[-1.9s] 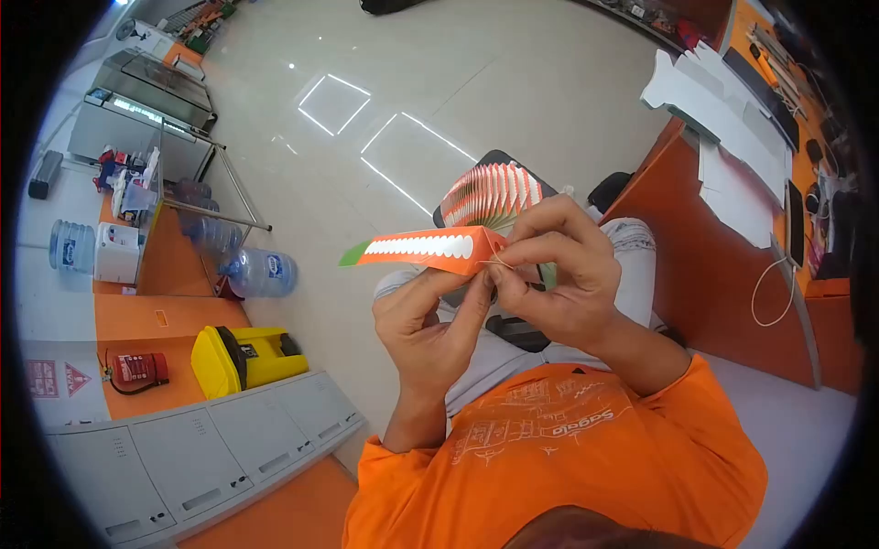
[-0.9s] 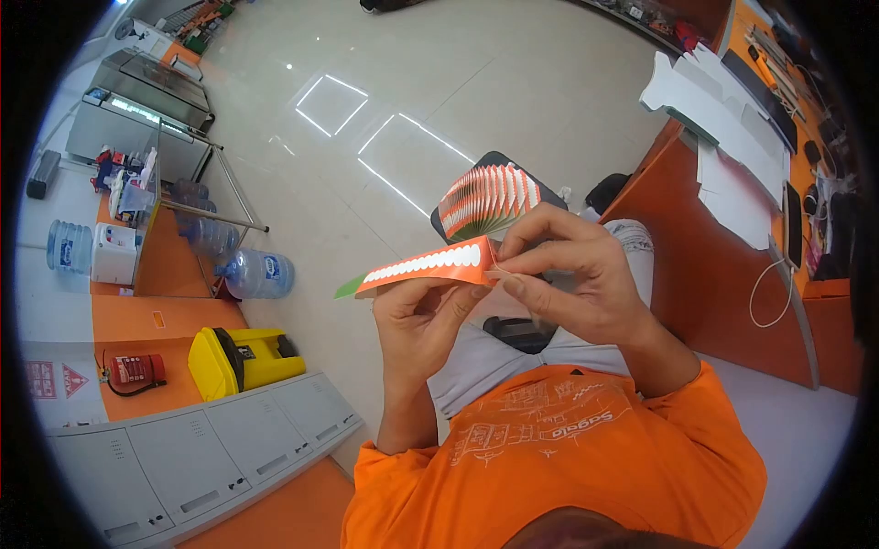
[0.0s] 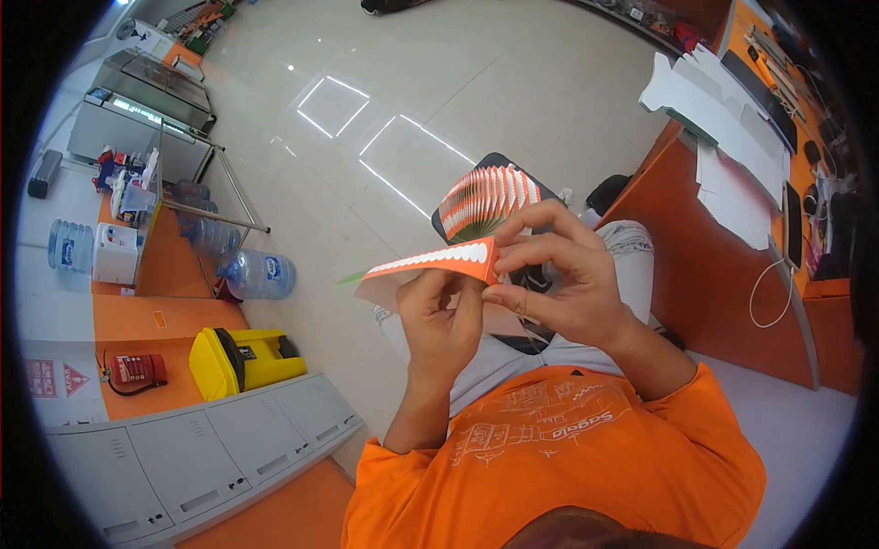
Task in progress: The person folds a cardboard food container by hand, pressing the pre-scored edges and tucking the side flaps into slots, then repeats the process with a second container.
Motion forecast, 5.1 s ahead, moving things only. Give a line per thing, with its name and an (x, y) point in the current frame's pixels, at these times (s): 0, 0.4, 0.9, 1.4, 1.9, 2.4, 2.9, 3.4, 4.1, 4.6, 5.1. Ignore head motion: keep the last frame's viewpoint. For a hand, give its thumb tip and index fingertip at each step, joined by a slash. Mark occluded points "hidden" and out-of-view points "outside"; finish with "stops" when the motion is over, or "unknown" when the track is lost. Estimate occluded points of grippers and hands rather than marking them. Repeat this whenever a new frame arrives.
orange, yellow and green cardboard food container: (433, 279) (531, 295) (499, 318) (502, 303) (504, 269) (494, 268) (491, 265) (489, 261) (478, 272) (433, 257) (424, 215)
left hand: (479, 278)/(478, 254) (478, 319)/(438, 280) (499, 296)/(463, 270) (474, 290)/(464, 299) (472, 313)/(501, 286) (478, 310)/(493, 295) (478, 306)/(488, 294) (478, 316)/(486, 284) (482, 340)/(475, 318) (413, 366)/(413, 368) (487, 318)/(480, 306)
right hand: (495, 300)/(501, 274) (540, 213)/(540, 208) (489, 238)/(481, 223) (513, 320)/(512, 307) (521, 314)/(516, 307) (512, 315)/(507, 305) (507, 311)/(501, 303) (502, 313)/(500, 307) (504, 337)/(498, 321) (499, 320)/(512, 305) (497, 273)/(500, 267)

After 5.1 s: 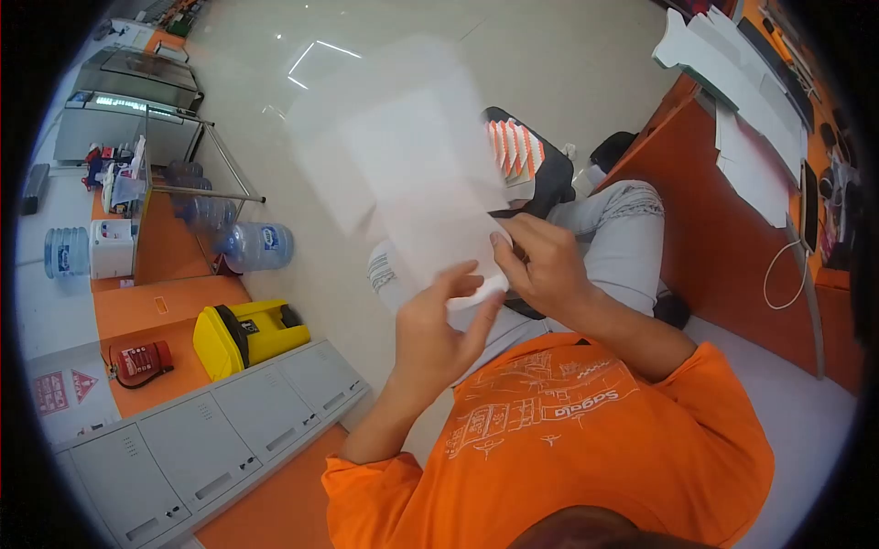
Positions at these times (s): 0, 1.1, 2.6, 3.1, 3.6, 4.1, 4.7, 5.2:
orange, yellow and green cardboard food container: (412, 178) (444, 255) (423, 285) (426, 259) (415, 246) (420, 241) (421, 238) (423, 214)
left hand: (487, 292)/(479, 279) (479, 248)/(476, 246) (482, 260)/(477, 248) (474, 246)/(477, 237) (426, 257)/(424, 229) (410, 251)/(415, 221) (447, 239)/(455, 231) (454, 234)/(453, 222)
right hand: (497, 241)/(500, 234) (521, 228)/(523, 234) (508, 261)/(507, 249) (517, 238)/(508, 237) (501, 282)/(504, 255) (501, 289)/(514, 247) (506, 269)/(514, 220) (527, 230)/(527, 194)

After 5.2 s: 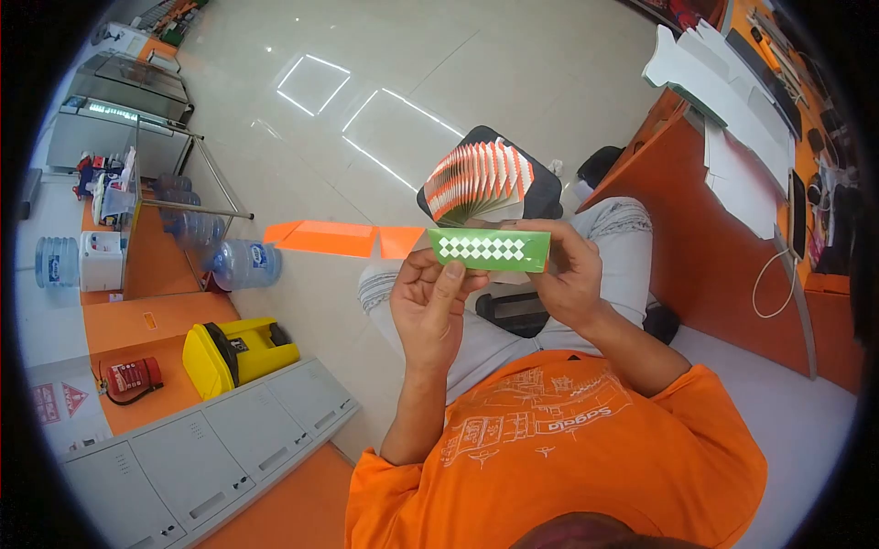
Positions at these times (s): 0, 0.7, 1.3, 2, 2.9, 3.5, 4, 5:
orange, yellow and green cardboard food container: (416, 243) (388, 260) (393, 217) (418, 156) (339, 199) (315, 207) (320, 213) (401, 194)
left hand: (448, 263)/(446, 250) (452, 262)/(451, 249) (479, 255)/(462, 192) (343, 313)/(343, 288) (399, 217)/(362, 179) (292, 199)/(320, 181) (327, 192)/(344, 180) (433, 218)/(341, 193)
right hand: (519, 257)/(519, 222) (524, 266)/(526, 243) (539, 241)/(537, 224) (553, 203)/(545, 177) (542, 203)/(507, 210) (518, 243)/(501, 245) (514, 244)/(499, 249) (536, 228)/(527, 247)

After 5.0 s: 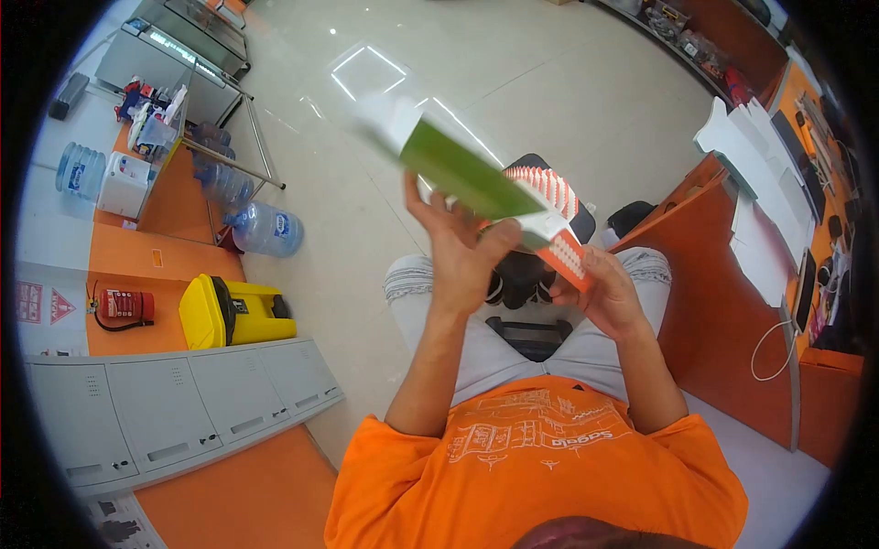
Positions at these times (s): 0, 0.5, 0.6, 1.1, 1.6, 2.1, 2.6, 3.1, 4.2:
orange, yellow and green cardboard food container: (481, 189) (494, 279) (497, 272) (526, 263) (553, 267) (587, 325) (559, 339) (539, 295) (542, 264)
left hand: (514, 215)/(421, 174) (550, 333)/(472, 230) (543, 302)/(449, 233) (560, 311)/(582, 317) (551, 349)/(566, 253) (548, 352)/(551, 334) (560, 342)/(550, 323) (535, 271)/(539, 275) (552, 314)/(554, 299)
right hand: (587, 249)/(574, 265) (614, 249)/(615, 213) (609, 271)/(613, 235) (585, 329)/(576, 311) (614, 315)/(608, 305) (596, 315)/(599, 307) (579, 337)/(576, 326) (543, 323)/(563, 295) (571, 306)/(577, 302)

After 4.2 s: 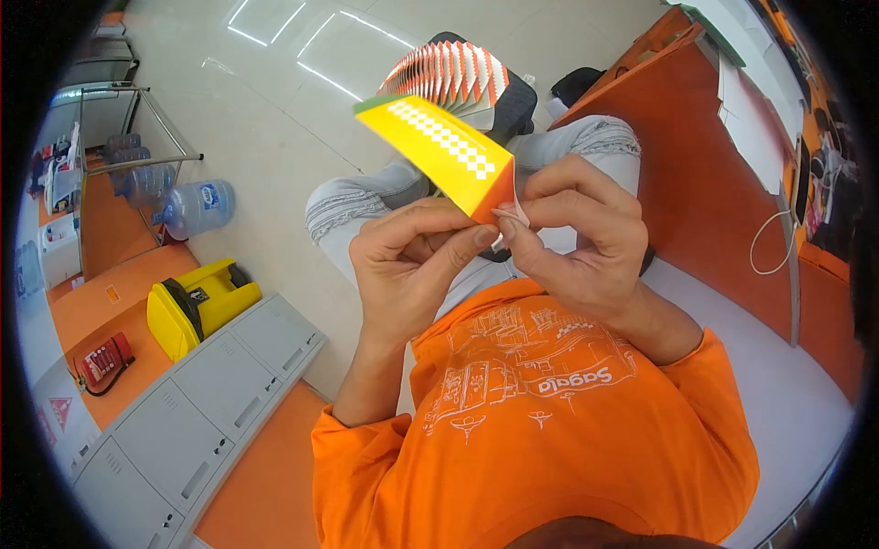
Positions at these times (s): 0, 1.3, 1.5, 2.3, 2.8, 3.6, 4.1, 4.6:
orange, yellow and green cardboard food container: (450, 167) (411, 170) (469, 174) (442, 227) (468, 212) (461, 269) (479, 254) (486, 250)
left hand: (485, 238)/(481, 216) (496, 194)/(489, 152) (498, 257)/(494, 210) (418, 204)/(382, 207) (429, 242)/(422, 251) (432, 243)/(420, 213) (465, 268)/(455, 252) (472, 255)/(466, 247)
right hand: (510, 224)/(517, 218) (514, 197)/(521, 176) (554, 133)/(560, 126) (453, 246)/(448, 232) (483, 268)/(479, 262) (491, 274)/(494, 258) (491, 255)/(508, 238) (489, 254)/(501, 242)

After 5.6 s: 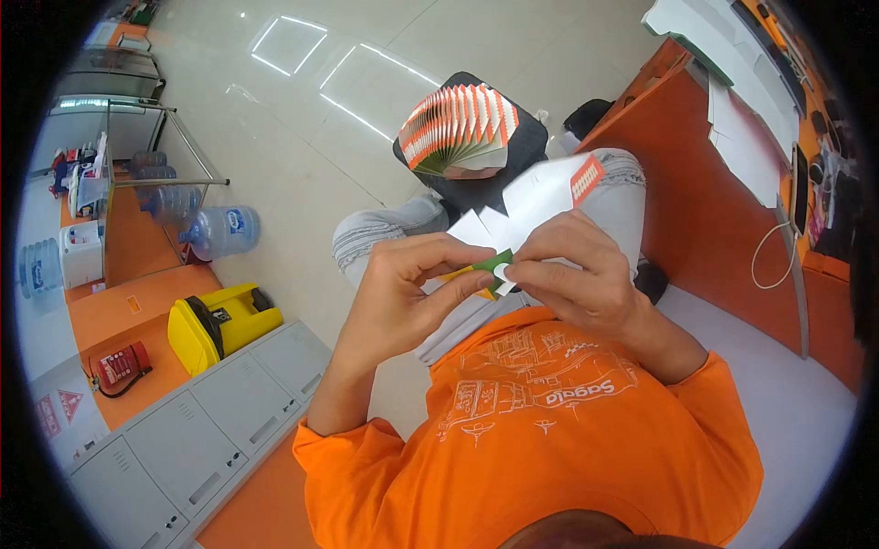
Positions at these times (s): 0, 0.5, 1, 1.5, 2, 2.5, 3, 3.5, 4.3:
orange, yellow and green cardboard food container: (511, 240) (513, 237) (509, 230) (505, 259) (496, 311) (504, 325) (500, 320) (503, 323) (479, 297)
left hand: (487, 282)/(493, 253) (483, 287)/(487, 270) (474, 267)/(478, 256) (466, 267)/(465, 257) (473, 282)/(477, 272) (485, 289)/(491, 279) (483, 299)/(484, 293) (487, 297)/(491, 295) (471, 280)/(480, 261)
right hand: (519, 285)/(518, 269) (518, 289)/(509, 274) (521, 272)/(521, 263) (498, 281)/(504, 264) (496, 285)/(498, 268) (494, 294)/(510, 279) (495, 300)/(513, 287) (494, 302)/(513, 284) (513, 284)/(509, 272)

